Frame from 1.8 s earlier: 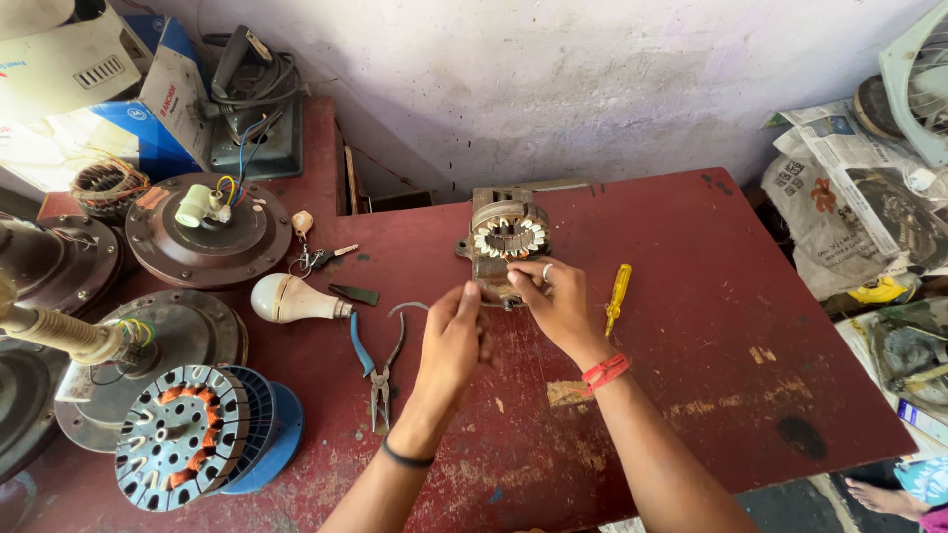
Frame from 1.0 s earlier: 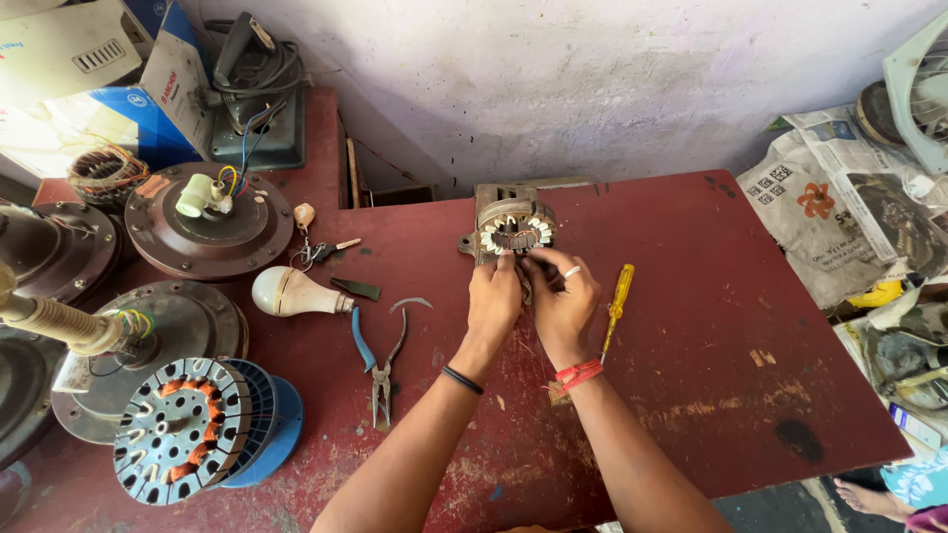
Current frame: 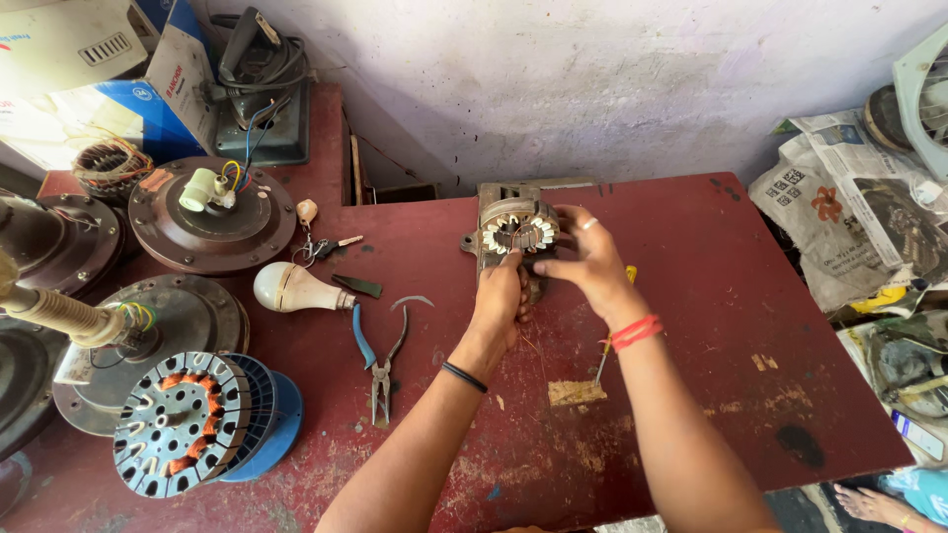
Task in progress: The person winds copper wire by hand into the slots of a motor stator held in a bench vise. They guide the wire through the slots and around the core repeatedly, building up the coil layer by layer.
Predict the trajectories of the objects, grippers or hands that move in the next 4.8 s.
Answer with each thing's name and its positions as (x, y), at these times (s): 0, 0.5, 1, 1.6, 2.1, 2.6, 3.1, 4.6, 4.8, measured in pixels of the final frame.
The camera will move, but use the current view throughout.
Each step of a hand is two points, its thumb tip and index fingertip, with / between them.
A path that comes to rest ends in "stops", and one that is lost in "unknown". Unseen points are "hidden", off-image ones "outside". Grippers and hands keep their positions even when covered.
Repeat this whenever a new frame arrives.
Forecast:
thin copper wire: (527, 303) (526, 317) (529, 324) (525, 327) (525, 330) (524, 328) (522, 326) (509, 288) (509, 288)
left hand: (512, 250)/(514, 282) (505, 244)/(514, 272) (508, 259)/(517, 281) (504, 254)/(520, 276) (516, 255)/(522, 285) (514, 257)/(525, 284) (508, 257)/(520, 288) (502, 294)/(501, 324) (504, 296)/(501, 325)
right hand: (536, 269)/(545, 216) (545, 260)/(518, 224) (535, 251)/(529, 203) (541, 249)/(528, 228) (539, 252)/(530, 234) (527, 250)/(522, 230) (529, 257)/(520, 229) (530, 262)/(527, 240) (530, 262)/(527, 239)

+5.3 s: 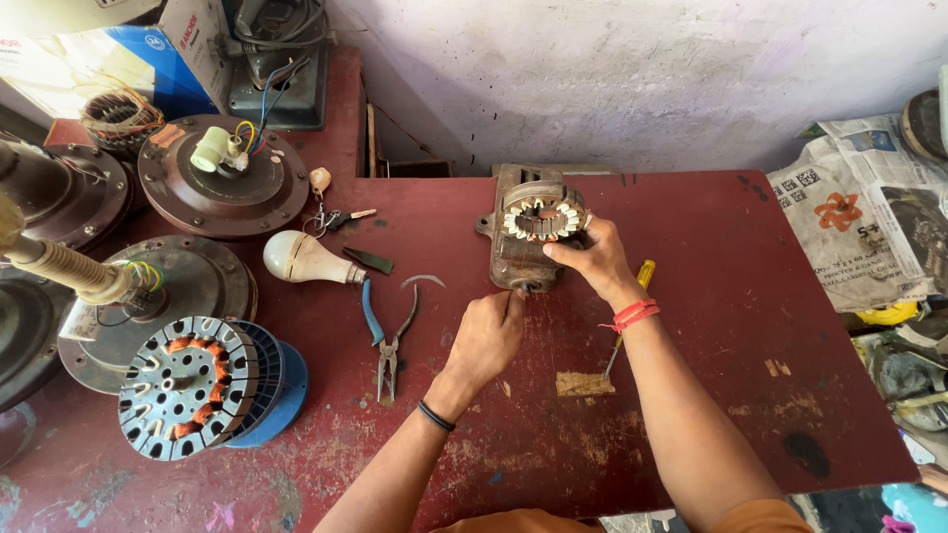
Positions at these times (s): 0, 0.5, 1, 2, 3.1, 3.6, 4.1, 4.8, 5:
thin copper wire: (524, 278) (527, 281) (528, 282) (510, 339) (538, 342) (526, 309) (537, 337) stops
left hand: (519, 290)/(513, 323) (520, 296)/(513, 328) (525, 295)/(514, 331) (469, 409)/(486, 403) (545, 358)/(557, 352) (527, 277)/(529, 283) (529, 242)/(540, 259) (530, 238)/(536, 252) (529, 237)/(535, 250)
right hand: (546, 249)/(545, 221) (546, 245)/(545, 223) (541, 242)/(542, 220) (541, 245)/(542, 225) (543, 282)/(538, 250) (551, 264)/(550, 247) (558, 254)/(563, 243) (573, 245)/(596, 211) (556, 251)/(566, 203)

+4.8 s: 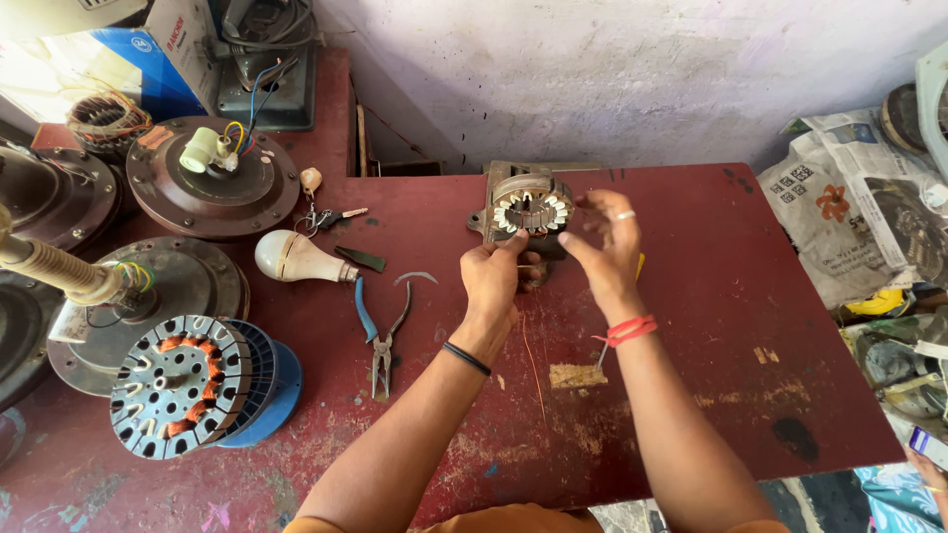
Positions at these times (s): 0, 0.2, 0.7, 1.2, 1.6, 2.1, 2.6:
left hand: (519, 232)/(526, 246) (518, 231)/(525, 244) (521, 229)/(527, 244) (529, 226)/(533, 248) (526, 226)/(532, 245) (526, 228)/(531, 244) (526, 241)/(516, 227)
right hand: (561, 238)/(583, 203) (545, 244)/(553, 197) (541, 242)/(531, 211) (544, 240)/(535, 219) stops

